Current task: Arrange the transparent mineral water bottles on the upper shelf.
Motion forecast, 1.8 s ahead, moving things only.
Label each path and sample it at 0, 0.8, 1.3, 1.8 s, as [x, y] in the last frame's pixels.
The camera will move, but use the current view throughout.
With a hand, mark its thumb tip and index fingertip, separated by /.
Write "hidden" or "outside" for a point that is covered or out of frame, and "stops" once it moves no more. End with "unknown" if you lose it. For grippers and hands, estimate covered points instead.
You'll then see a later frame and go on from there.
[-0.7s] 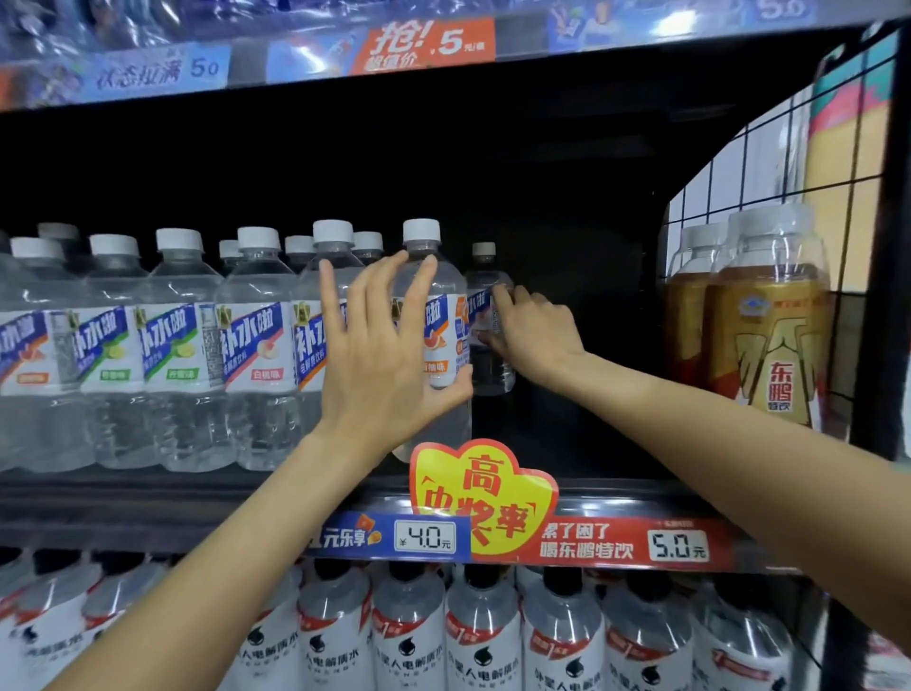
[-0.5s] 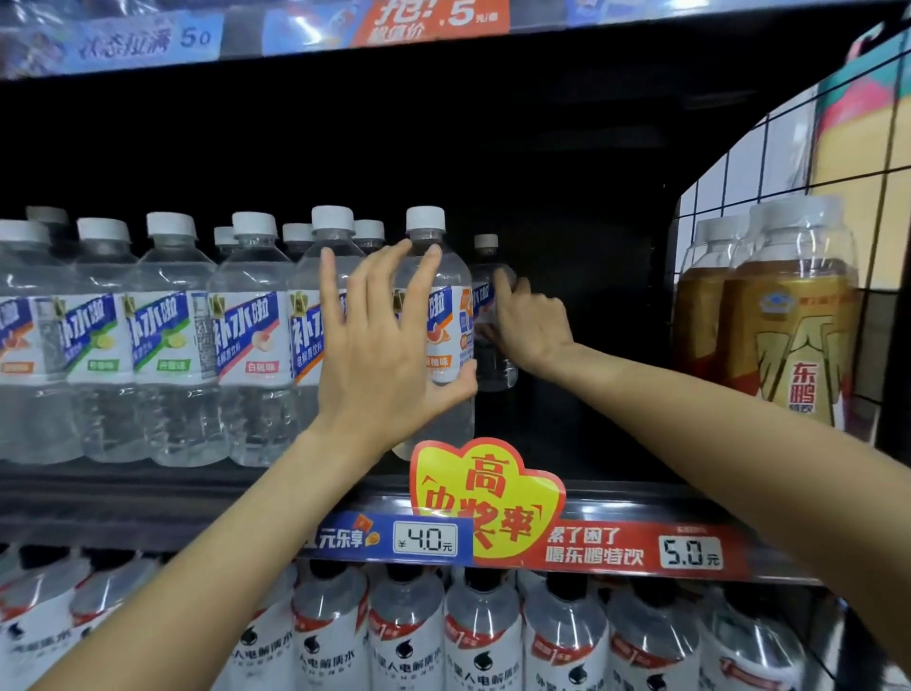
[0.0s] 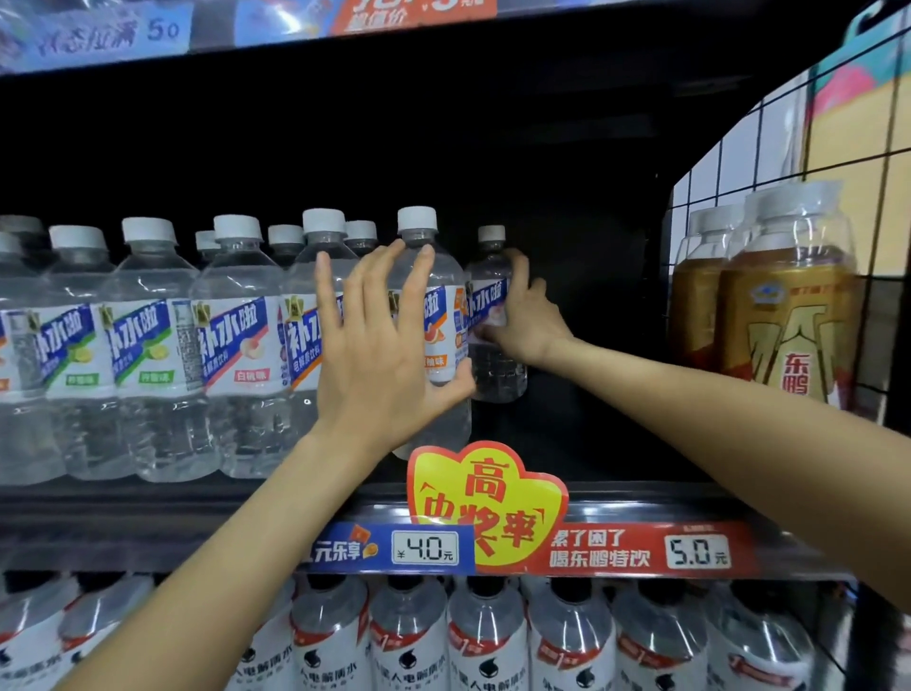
clear water bottle with white cap and blue label: [494, 316] [456, 333] hidden hidden
left hand: [464, 348]/[408, 251] [460, 342]/[416, 239] [354, 316]/[313, 234] [357, 321]/[312, 232]
right hand: [474, 329]/[504, 248] [462, 274]/[463, 248] [434, 250]/[440, 273] [428, 262]/[454, 256]

